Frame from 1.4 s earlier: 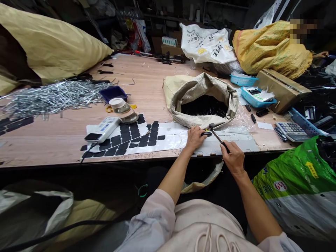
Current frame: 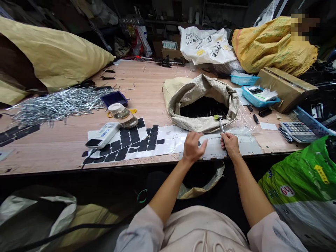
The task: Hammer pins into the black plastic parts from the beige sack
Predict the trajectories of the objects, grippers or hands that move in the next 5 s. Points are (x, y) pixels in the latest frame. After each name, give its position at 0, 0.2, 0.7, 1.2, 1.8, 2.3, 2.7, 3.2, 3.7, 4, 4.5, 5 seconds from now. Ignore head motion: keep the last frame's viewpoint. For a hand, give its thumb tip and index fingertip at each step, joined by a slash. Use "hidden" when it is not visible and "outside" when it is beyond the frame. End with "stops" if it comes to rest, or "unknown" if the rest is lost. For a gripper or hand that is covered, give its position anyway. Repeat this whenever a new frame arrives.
small hammer: (221, 127) (221, 126) (222, 126) (224, 129) (214, 142) (219, 128) (222, 127) (223, 127) (223, 127) (223, 126) (218, 134) (213, 142)
black plastic part: hidden hidden (193, 112) (205, 137) (203, 136) (205, 137) (205, 151) hidden hidden hidden hidden hidden
black plastic part: hidden hidden hidden hidden hidden hidden hidden hidden (209, 110) (208, 124) (208, 136) (206, 136)
left hand: (204, 139)/(203, 136) (192, 111)/(191, 110) (196, 114)/(194, 113) (205, 139)/(204, 136) (205, 139)/(205, 137) (204, 139)/(205, 136) (205, 153)/(203, 150) (206, 117)/(208, 119) (209, 112)/(209, 109) (209, 125)/(209, 123) (206, 139)/(207, 131) (205, 139)/(203, 128)
right hand: (220, 133)/(221, 137) (220, 133)/(221, 137) (220, 133)/(221, 137) (224, 138)/(222, 138) (220, 150)/(218, 145) (222, 138)/(221, 136) (223, 132)/(222, 134) stops

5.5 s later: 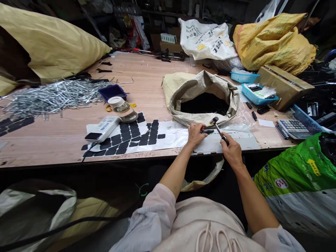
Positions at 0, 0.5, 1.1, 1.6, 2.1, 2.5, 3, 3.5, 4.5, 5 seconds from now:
small hammer: (219, 130) (226, 124) (225, 124) (226, 124) (226, 124) (226, 124) (221, 130) (217, 137) (222, 121) (223, 123)
black plastic part: (207, 132) (208, 140) hidden hidden hidden hidden hidden hidden hidden hidden
left hand: (205, 135)/(206, 128) (207, 143)/(209, 139) (194, 108)/(195, 107) (185, 110)/(183, 109) unknown
right hand: (222, 140)/(220, 133) (224, 130)/(222, 129) stops

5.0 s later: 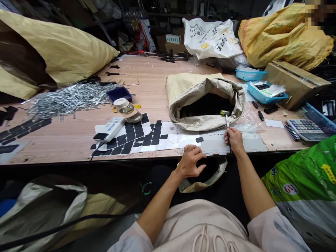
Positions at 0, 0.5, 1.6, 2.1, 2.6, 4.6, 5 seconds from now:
small hammer: (227, 122) (227, 122) (219, 135) (222, 139) (228, 124) (232, 125) (219, 139)
right hand: (226, 128)/(225, 129) (226, 128)/(225, 129) (226, 145)/(224, 138) (228, 149)/(225, 142) (227, 130)/(226, 131) (230, 135)/(228, 134) (224, 149)/(222, 142)

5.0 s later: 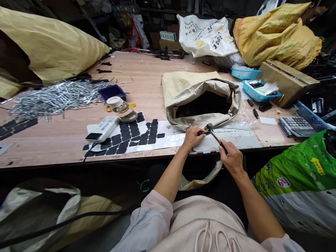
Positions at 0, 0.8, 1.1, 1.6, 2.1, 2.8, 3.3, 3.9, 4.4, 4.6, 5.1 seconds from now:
small hammer: (215, 137) (221, 125) (223, 120) (223, 119) (223, 119) (223, 120) (221, 127) (217, 137) (222, 130) (221, 120) (223, 120)
black plastic part: hidden hidden hidden hidden hidden (208, 132) (207, 132) (206, 132) (208, 132) (207, 133) (204, 165)
left hand: (204, 134)/(204, 132) (204, 135)/(204, 133) (205, 138)/(205, 136) (205, 144)/(205, 142) (193, 108)/(192, 109) (208, 132)/(209, 129) (208, 134)/(208, 132) (208, 134)/(209, 132) (208, 134)/(208, 132) (208, 134)/(207, 133) (206, 166)/(206, 163)

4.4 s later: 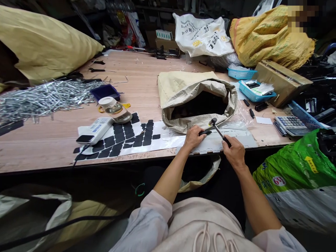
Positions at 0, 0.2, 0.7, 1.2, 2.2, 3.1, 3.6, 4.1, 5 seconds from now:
small hammer: (218, 131) (217, 120) (219, 121) (219, 121) (218, 120) (217, 134) (218, 135) (221, 121) (221, 120)
black plastic part: (205, 132) (204, 133) (200, 166) hidden hidden hidden hidden hidden hidden
black plastic part: hidden hidden hidden hidden (187, 110) (205, 132) (205, 133) (206, 134) hidden
left hand: (204, 135)/(205, 133) (204, 135)/(204, 134) (202, 167)/(202, 164) (197, 118)/(196, 116) (191, 110)/(190, 109) (205, 135)/(205, 133) (205, 135)/(205, 133) (205, 136)/(205, 134) (198, 117)/(199, 118)
right hand: (223, 140)/(222, 135) (220, 129)/(218, 128) (220, 128)/(219, 130) (220, 128)/(218, 130) (220, 128)/(218, 131) (222, 144)/(220, 139) (224, 145)/(222, 140) (222, 131)/(221, 130) (221, 127)/(221, 130)

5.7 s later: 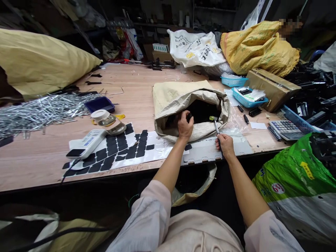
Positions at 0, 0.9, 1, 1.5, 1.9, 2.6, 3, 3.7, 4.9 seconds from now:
small hammer: (216, 127) (216, 139) (213, 146) (204, 150) (205, 149) (215, 130) (216, 129) (217, 129) (211, 144)
black plastic part: (189, 117) (197, 144) (196, 144) (195, 144) (195, 144) (197, 145) (199, 171) hidden hidden
left hand: (192, 119)/(192, 113) (199, 148)/(197, 145) (199, 148)/(197, 144) (198, 146)/(196, 146) (198, 147)/(197, 145) (199, 147)/(197, 146) (199, 175)/(198, 172) (185, 126)/(189, 122) (200, 145)/(201, 142)
right hand: (217, 134)/(217, 137) (217, 152)/(218, 147) (215, 158)/(216, 149) (213, 162)/(207, 151) (214, 162)/(208, 150) (214, 140)/(215, 132) (215, 140)/(215, 137) (215, 139)/(215, 137) (214, 153)/(213, 147)

